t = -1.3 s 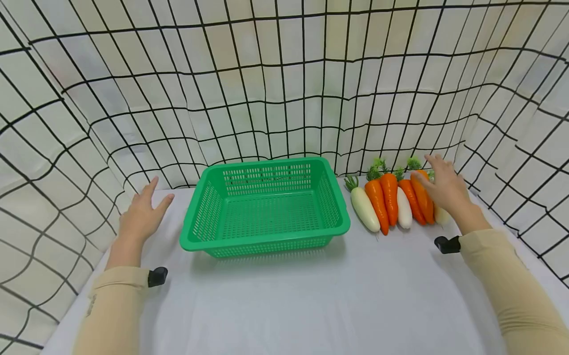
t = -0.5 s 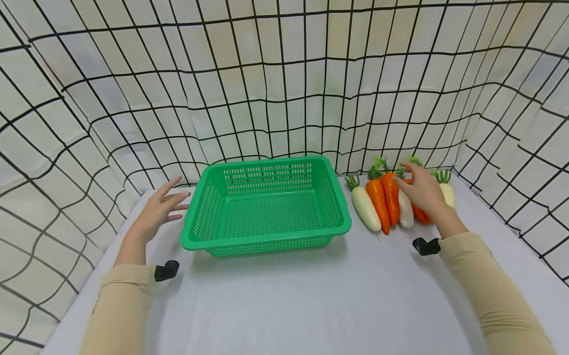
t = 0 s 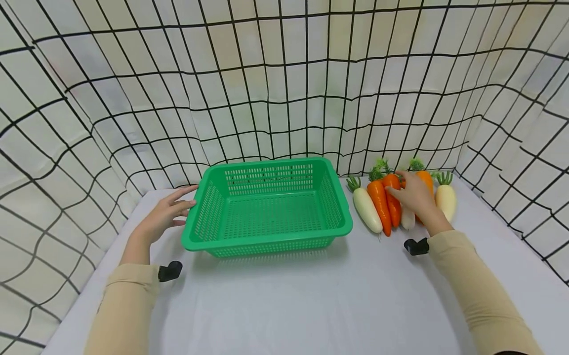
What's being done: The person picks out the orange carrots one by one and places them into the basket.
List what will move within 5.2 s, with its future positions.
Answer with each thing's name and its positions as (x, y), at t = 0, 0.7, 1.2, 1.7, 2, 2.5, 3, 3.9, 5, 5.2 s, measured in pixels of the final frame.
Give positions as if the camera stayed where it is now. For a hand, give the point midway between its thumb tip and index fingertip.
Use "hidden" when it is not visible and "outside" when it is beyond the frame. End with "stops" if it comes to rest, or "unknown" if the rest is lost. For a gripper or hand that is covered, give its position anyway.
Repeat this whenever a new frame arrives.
orange carrot: (393, 199) (393, 198) (396, 189) (398, 174) (385, 162) (358, 159) (327, 158) (288, 170) (277, 202) (280, 205)
right hand: (379, 179) (379, 175) (387, 163) (391, 150) (379, 140) (348, 136) (317, 136) (277, 151) (262, 184) (265, 187)

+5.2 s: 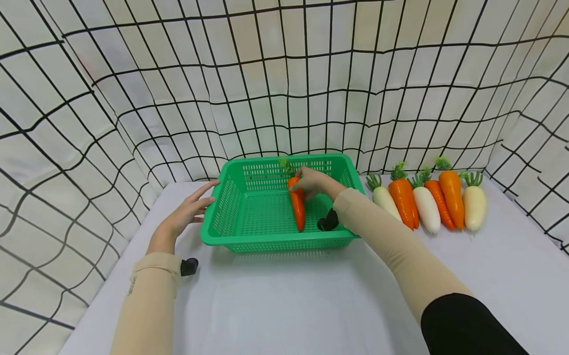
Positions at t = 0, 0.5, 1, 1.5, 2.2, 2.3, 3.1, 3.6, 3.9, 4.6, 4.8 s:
right hand: (282, 184) (284, 189) (285, 188) (286, 171) (327, 163) (338, 162) (387, 180) (386, 184) (383, 184) (387, 180) (390, 173)

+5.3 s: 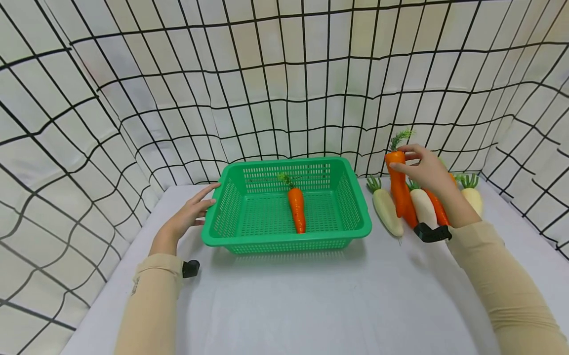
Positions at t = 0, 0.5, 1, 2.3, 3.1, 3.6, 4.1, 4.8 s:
orange carrot: (397, 180) (371, 168) (346, 167) (313, 189) (318, 203) (315, 209) stops
right hand: (381, 155) (356, 143) (331, 143) (297, 167) (297, 185) (300, 195) (300, 193) (319, 167)

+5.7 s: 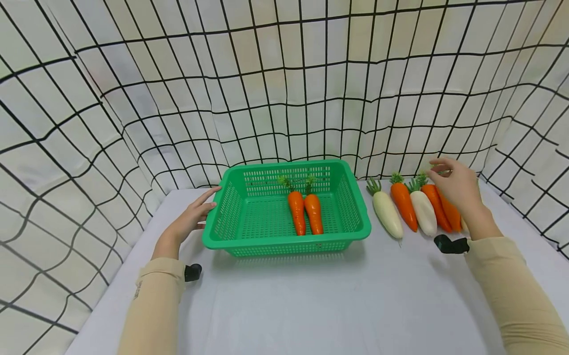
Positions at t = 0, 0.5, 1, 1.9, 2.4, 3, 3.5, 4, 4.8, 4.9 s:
light orange carrot: (450, 207) (450, 207) (449, 201) (428, 177) (393, 172) (349, 171) (321, 171) (300, 172) (285, 185) (284, 187)
right hand: (415, 167) (430, 184) (433, 185) (412, 158) (379, 152) (339, 152) (310, 152) (291, 155) (269, 168) (269, 169)

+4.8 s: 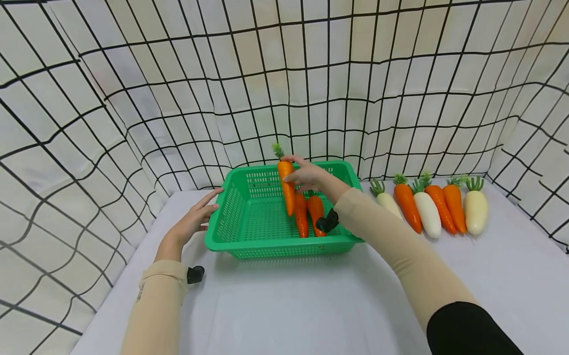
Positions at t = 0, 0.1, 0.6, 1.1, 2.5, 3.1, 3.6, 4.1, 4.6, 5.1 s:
light orange carrot: (287, 186) (286, 188) (281, 195) (279, 201) (282, 216) stops
right hand: (272, 169) (271, 171) (264, 179) (262, 187) (273, 191) (296, 172) (349, 168) (383, 181) (389, 189) (386, 190)

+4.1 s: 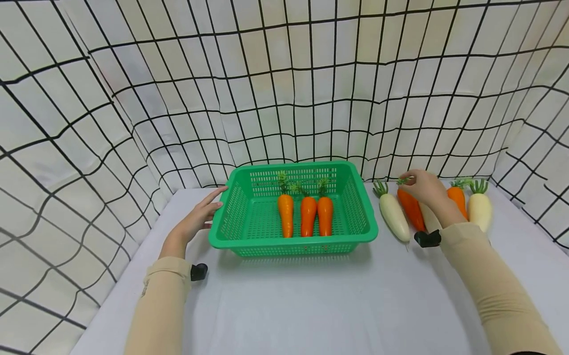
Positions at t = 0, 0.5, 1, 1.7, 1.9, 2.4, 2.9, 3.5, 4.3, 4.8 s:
orange carrot: (412, 207) (412, 207) (412, 207) (413, 200) (416, 197) (408, 181) (386, 167) (340, 166) (302, 184) (282, 193)
right hand: (387, 182) (393, 190) (389, 191) (396, 179) (399, 175) (393, 157) (371, 143) (326, 143) (286, 162) (263, 173)

